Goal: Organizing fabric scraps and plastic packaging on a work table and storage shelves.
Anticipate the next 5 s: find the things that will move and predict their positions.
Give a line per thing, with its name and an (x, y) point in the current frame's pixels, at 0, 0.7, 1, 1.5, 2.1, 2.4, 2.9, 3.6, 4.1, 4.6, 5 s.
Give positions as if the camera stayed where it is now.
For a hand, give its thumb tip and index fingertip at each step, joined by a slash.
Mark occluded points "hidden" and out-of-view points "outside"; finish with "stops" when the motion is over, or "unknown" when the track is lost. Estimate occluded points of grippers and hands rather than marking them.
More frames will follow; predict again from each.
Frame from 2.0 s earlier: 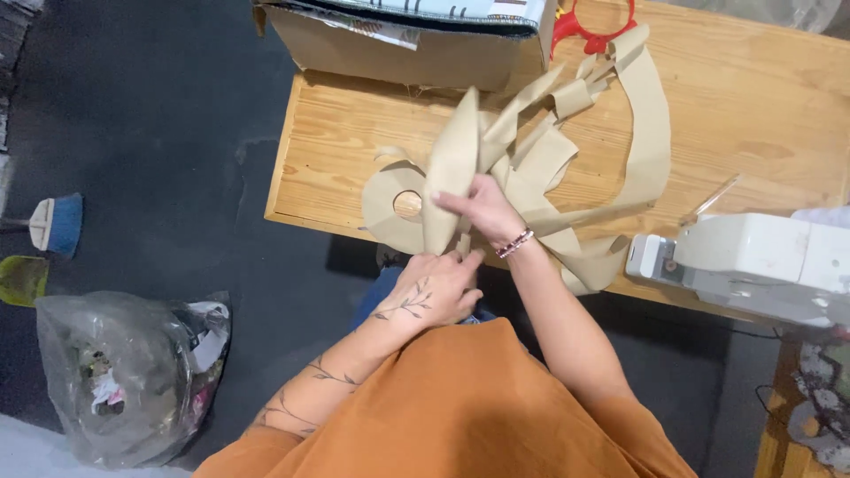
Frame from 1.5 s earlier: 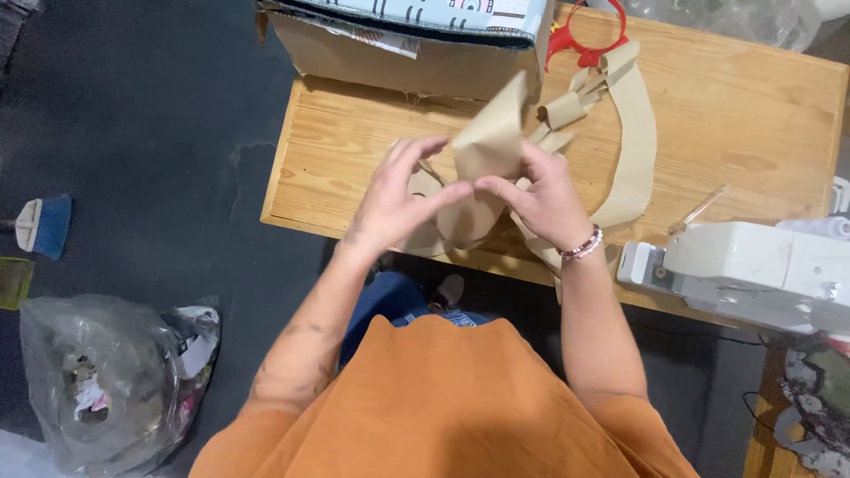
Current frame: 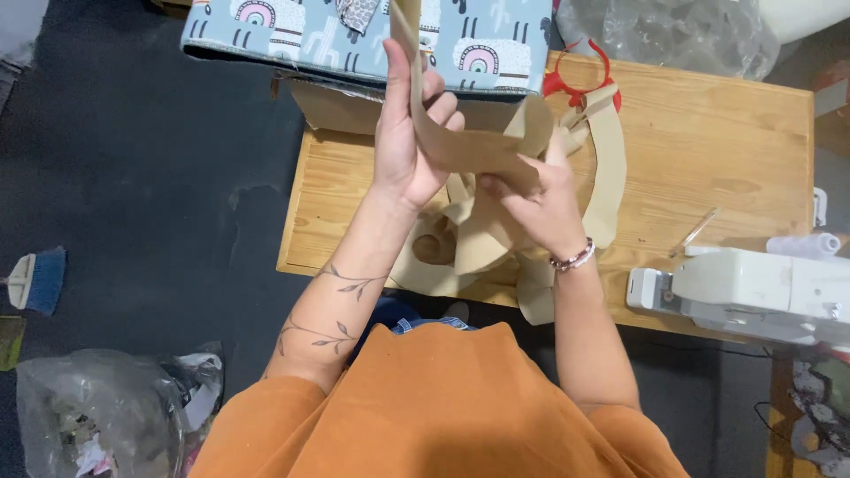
long curved beige fabric strip: (471, 149) (418, 160) (443, 214) (477, 168) (495, 105) (486, 128) (496, 171) (488, 151) (466, 115) (475, 133) (443, 148)
left hand: (387, 51)/(415, 85) (381, 172)/(333, 93) (446, 220)/(458, 116) (461, 147)/(455, 153) (426, 64)/(438, 66) (441, 142)/(447, 55) (503, 173)/(501, 139) (499, 137)/(498, 98) (501, 101)/(485, 72) (466, 120)/(453, 100) (430, 140)/(426, 130)
right hand: (490, 175)/(486, 163) (467, 177)/(448, 163) (455, 184)/(439, 171) (472, 170)/(488, 170) (553, 139)/(559, 142) (519, 149)/(530, 145) (502, 161)/(510, 158) (492, 186)/(530, 181) (491, 192)/(520, 142) (481, 147)/(495, 141) (443, 153)/(457, 142)

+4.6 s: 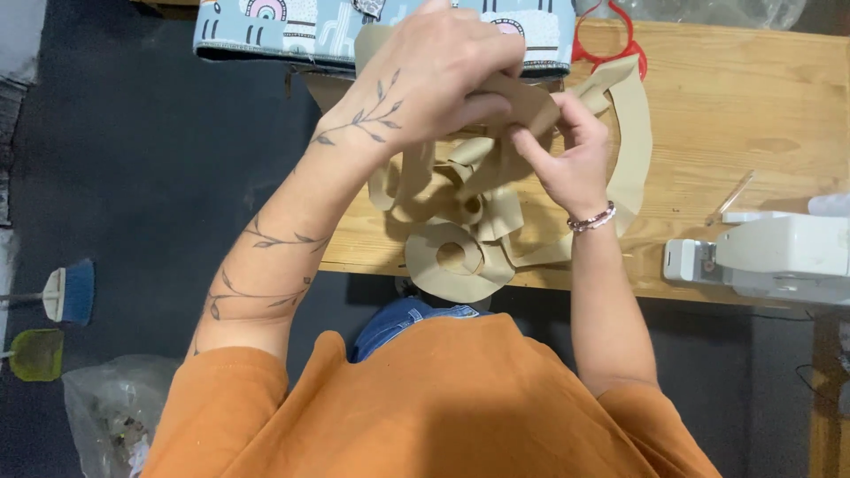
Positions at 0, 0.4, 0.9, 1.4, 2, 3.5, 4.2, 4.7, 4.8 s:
long curved beige fabric strip: (511, 113) (473, 132) (444, 151) (430, 152) (394, 231) (344, 404) (308, 436) (194, 475) (178, 468)
small ring-shaped beige fabric scrap: (454, 260) (454, 260) hidden hidden hidden (452, 247) (376, 315) (313, 365) (335, 333)
left hand: (503, 100)/(490, 80) (460, 124)/(454, 114) (415, 140)/(411, 141) (397, 150)/(403, 143) (339, 223)/(329, 212) (340, 429)/(336, 426) (303, 465)/(299, 458) outside/(182, 468) outside/(179, 451)
right hand: (515, 128)/(530, 119) (473, 137)/(488, 123) (489, 195)/(503, 195) (492, 222)/(509, 192) (509, 238)/(505, 236) (453, 265)/(465, 262) (397, 316)/(395, 305) (357, 358)/(355, 324) (387, 336)/(388, 297)

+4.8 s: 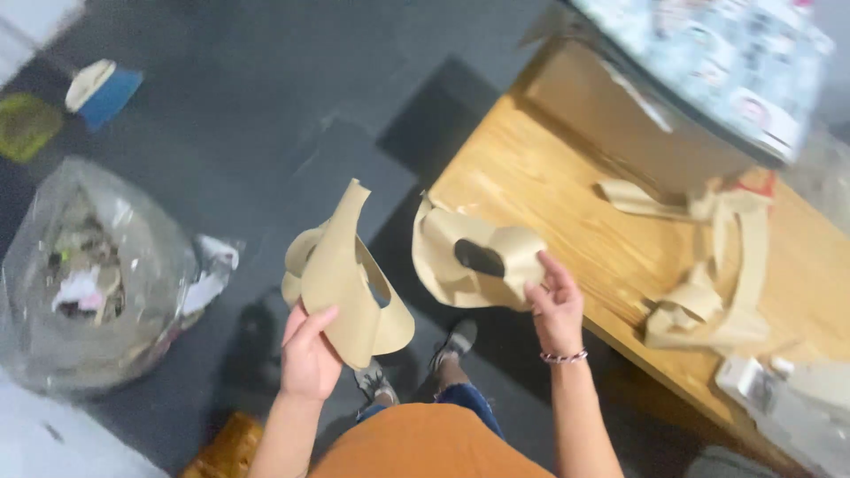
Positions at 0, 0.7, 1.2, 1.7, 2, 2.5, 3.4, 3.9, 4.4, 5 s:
long curved beige fabric strip: (343, 281) (763, 168) (552, 234) (555, 222) (570, 209) (582, 205) (571, 162) (583, 167) (576, 168) (592, 159)
small ring-shaped beige fabric scrap: (478, 260) (692, 264) (703, 249) (691, 225) stops
left hand: (335, 309)/(340, 270) (750, 214)/(775, 152) (519, 210)/(512, 196) (518, 208)/(515, 195) (525, 191)/(517, 182) (556, 199)/(555, 187) (500, 198)/(520, 182) (505, 231)/(517, 210) (504, 227)/(512, 218) (509, 239)/(522, 208)
right hand: (527, 287)/(542, 257) (694, 275)/(730, 260) (691, 282)/(726, 274) (553, 243)/(562, 221) (598, 234)/(601, 225) (608, 237)/(609, 223) (604, 281)/(594, 287) (623, 233)/(625, 223) (549, 192)/(582, 149) (589, 150)/(599, 139)

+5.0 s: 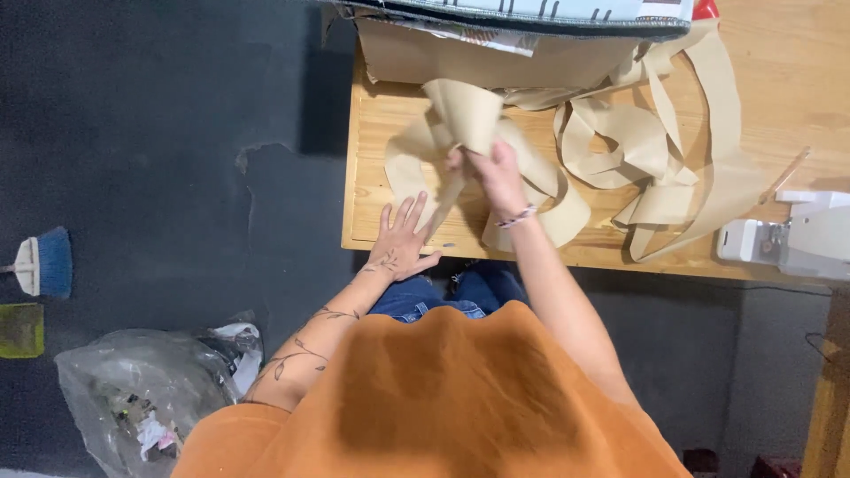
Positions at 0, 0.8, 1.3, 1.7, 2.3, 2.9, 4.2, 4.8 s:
long curved beige fabric strip: (471, 139) (466, 180) (471, 180) (485, 187) (498, 183) (494, 185) (463, 179) (465, 201)
left hand: (439, 257)/(438, 213) (456, 250)/(433, 196) (471, 212)/(468, 183) (500, 176)/(490, 163) (527, 162)/(509, 157) (467, 171)/(459, 165) (518, 228)/(504, 190) (481, 162)/(475, 158)
right hand: (455, 152)/(459, 132) (521, 152)/(479, 168) (474, 175)/(473, 189) (598, 206)/(619, 206) (612, 186)/(615, 179) (612, 175)/(622, 156) (543, 197)/(555, 169) (548, 210)/(559, 187)

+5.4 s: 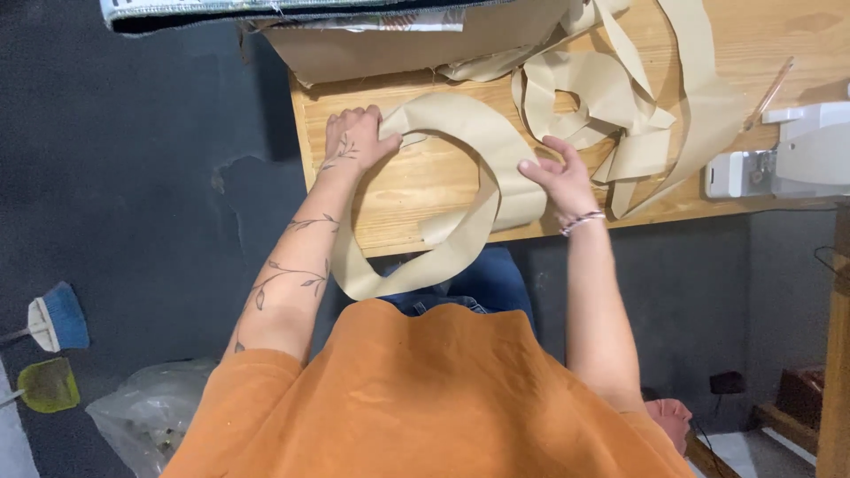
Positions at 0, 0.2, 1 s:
long curved beige fabric strip: (445, 186) (450, 173) (442, 115)
left hand: (404, 137)/(377, 126) (411, 119)/(389, 106) (352, 109)/(340, 110)
right hand: (523, 167)/(548, 139) (539, 173)/(540, 153) (562, 139)/(563, 121)

